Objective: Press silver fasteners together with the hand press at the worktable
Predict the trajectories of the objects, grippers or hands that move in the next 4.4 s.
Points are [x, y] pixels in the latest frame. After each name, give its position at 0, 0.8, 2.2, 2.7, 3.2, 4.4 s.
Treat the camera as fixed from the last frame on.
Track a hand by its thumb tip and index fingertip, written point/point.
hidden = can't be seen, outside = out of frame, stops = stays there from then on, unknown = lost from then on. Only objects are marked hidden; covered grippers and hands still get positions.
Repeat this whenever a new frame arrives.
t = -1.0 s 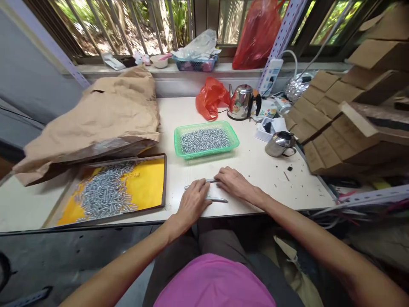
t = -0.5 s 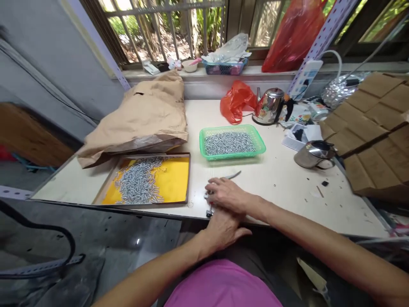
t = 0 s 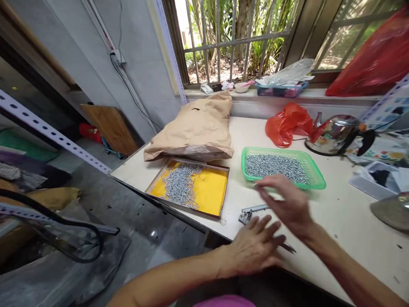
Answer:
silver hand press pliers: [257, 218] [257, 220] [251, 218] [251, 217] [258, 219] [266, 224]
left hand: [283, 265]/[283, 237] [207, 174]/[203, 176] [257, 233]/[244, 236] [254, 232]/[241, 234] [262, 231]/[262, 219] [271, 235]/[278, 222]
right hand: [258, 188]/[256, 187] [277, 236]/[273, 233] [277, 242]/[268, 201] [276, 240]/[274, 210] [276, 236]/[277, 220] [281, 236]/[279, 218]

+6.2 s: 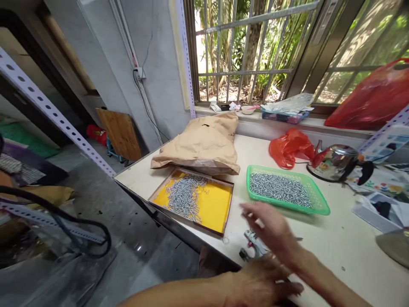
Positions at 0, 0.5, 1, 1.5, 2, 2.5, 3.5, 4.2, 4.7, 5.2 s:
silver hand press pliers: [263, 249] [266, 253] [262, 246] [262, 238] [266, 240] [267, 244] [270, 244] [285, 253] [268, 242] [266, 241]
small silver fastener: hidden hidden hidden [243, 231] [261, 246] [262, 252] hidden hidden hidden hidden

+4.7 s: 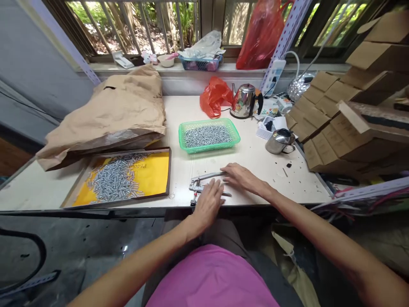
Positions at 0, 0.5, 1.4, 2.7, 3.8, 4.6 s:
silver hand press pliers: [204, 185] [202, 185] [198, 191] [202, 186] [205, 185] [207, 185]
left hand: [221, 197]/[224, 186] [232, 214]/[231, 197] [134, 165]/[140, 166] [198, 192]/[194, 198] [203, 197]/[191, 202] [204, 193]/[204, 186]
right hand: [223, 179]/[220, 173] [197, 194]/[199, 195] [208, 155]/[204, 155] [217, 193]/[215, 194] [215, 194]/[212, 183] [216, 194]/[217, 182]

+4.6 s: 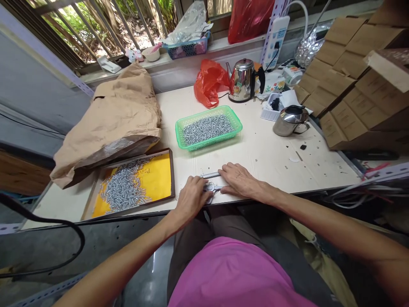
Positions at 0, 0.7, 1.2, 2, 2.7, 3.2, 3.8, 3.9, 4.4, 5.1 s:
silver hand press pliers: [212, 183] [222, 180] [209, 180] [203, 189] [206, 194] [204, 189] [205, 185] stops
small silver fastener: hidden hidden hidden hidden hidden [169, 189] [198, 195] stops
left hand: [209, 191]/[209, 184] [222, 185]/[219, 181] [224, 192]/[225, 180] [241, 219]/[237, 197] [137, 185]/[136, 186] [167, 188]/[169, 190] [199, 194]/[198, 196] [201, 194]/[199, 196] [202, 197]/[194, 204] [204, 196]/[193, 204]
right hand: [222, 191]/[222, 178] [228, 184]/[229, 180] [226, 177]/[226, 169] [191, 199]/[194, 200] [205, 161]/[203, 156] [218, 193]/[214, 192] [221, 194]/[217, 191] [222, 194]/[217, 191] [225, 191]/[217, 191] [223, 194]/[215, 167]

